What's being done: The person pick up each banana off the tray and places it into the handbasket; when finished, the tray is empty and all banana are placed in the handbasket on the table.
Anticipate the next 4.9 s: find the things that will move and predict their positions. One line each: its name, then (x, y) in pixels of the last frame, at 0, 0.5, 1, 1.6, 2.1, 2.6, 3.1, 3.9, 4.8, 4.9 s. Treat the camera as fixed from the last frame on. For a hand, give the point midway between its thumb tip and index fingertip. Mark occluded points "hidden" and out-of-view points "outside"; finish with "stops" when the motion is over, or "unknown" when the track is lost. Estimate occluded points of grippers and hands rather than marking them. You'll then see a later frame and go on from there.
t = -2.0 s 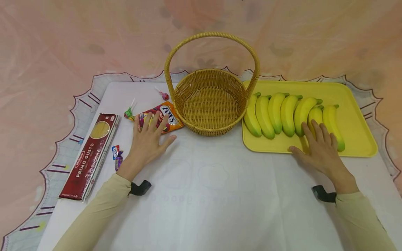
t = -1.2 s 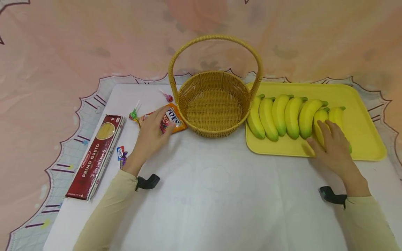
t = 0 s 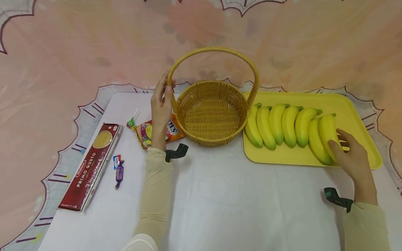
yellow banana: (329, 135) (300, 137) (269, 133) (232, 123) (212, 118) (197, 118) (190, 118) (191, 122) stops
yellow banana: (317, 143) (317, 143) (317, 143) (317, 143) (317, 143) (317, 143) (317, 143) (317, 143) (317, 143) (307, 137)
right hand: (329, 135) (301, 139) (271, 138) (233, 127) (209, 114) (195, 114) (189, 118) (236, 122) (314, 130) (315, 133)

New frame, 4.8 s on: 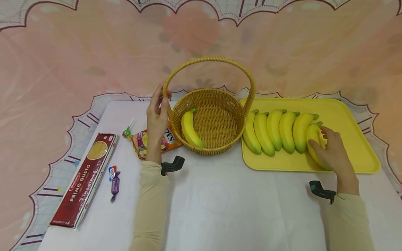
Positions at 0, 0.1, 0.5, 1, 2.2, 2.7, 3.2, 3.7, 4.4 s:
yellow banana: (315, 142) (315, 143) (315, 143) (299, 144) (229, 131) (213, 124) (204, 129) (199, 130) (200, 131)
right hand: (311, 134) (312, 136) (312, 140) (297, 144) (227, 129) (209, 115) (199, 122) (198, 123) (242, 123)

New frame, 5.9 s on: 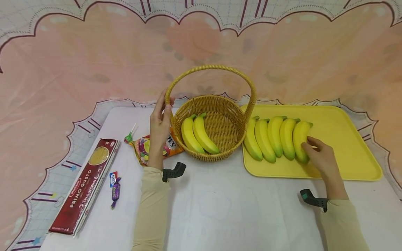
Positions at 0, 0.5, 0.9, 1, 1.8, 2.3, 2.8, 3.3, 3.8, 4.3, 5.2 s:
yellow banana: (300, 140) (292, 146) (272, 154) (268, 154) (235, 129) (220, 124) (215, 128) stops
yellow banana: (286, 138) (286, 138) (286, 138) (286, 138) (286, 138) (286, 138) (286, 138) (286, 138) (286, 138) (290, 135) (289, 147)
right hand: (301, 140) (295, 146) (278, 156) (274, 158) (237, 134) (218, 123) (212, 129) (225, 122) (272, 124) (286, 132) (286, 144)

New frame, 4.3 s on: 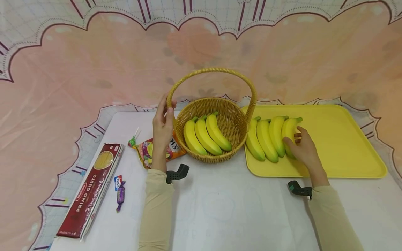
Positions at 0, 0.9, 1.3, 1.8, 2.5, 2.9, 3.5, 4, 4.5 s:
yellow banana: (289, 135) (289, 146) (273, 151) (253, 156) (223, 139) (210, 131) (191, 131) (186, 133) (188, 137)
right hand: (287, 132) (287, 145) (272, 153) (255, 158) (223, 139) (209, 131) (189, 133) (185, 134) (208, 134)

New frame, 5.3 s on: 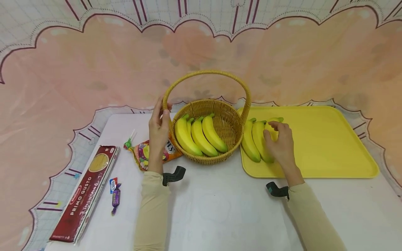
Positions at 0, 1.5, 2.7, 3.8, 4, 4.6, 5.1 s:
yellow banana: (271, 132) (264, 149) (208, 131) (196, 134) stops
right hand: (262, 128) (264, 150) (205, 129) (201, 130) (212, 128) (257, 127) (258, 137)

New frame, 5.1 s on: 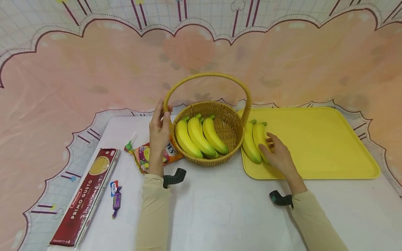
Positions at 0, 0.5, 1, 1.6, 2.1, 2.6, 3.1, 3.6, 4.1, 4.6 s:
yellow banana: (260, 142) (263, 149) (261, 154) (242, 149) (222, 135) (210, 130) (208, 132) (210, 135) stops
yellow banana: (249, 143) (249, 143) (249, 143) (249, 143) (249, 143) (249, 143) (249, 143) (249, 143) (249, 145) (257, 149)
right hand: (259, 139) (263, 147) (263, 156) (243, 154) (222, 138) (209, 130) (209, 130) (244, 129) (248, 142) (263, 147)

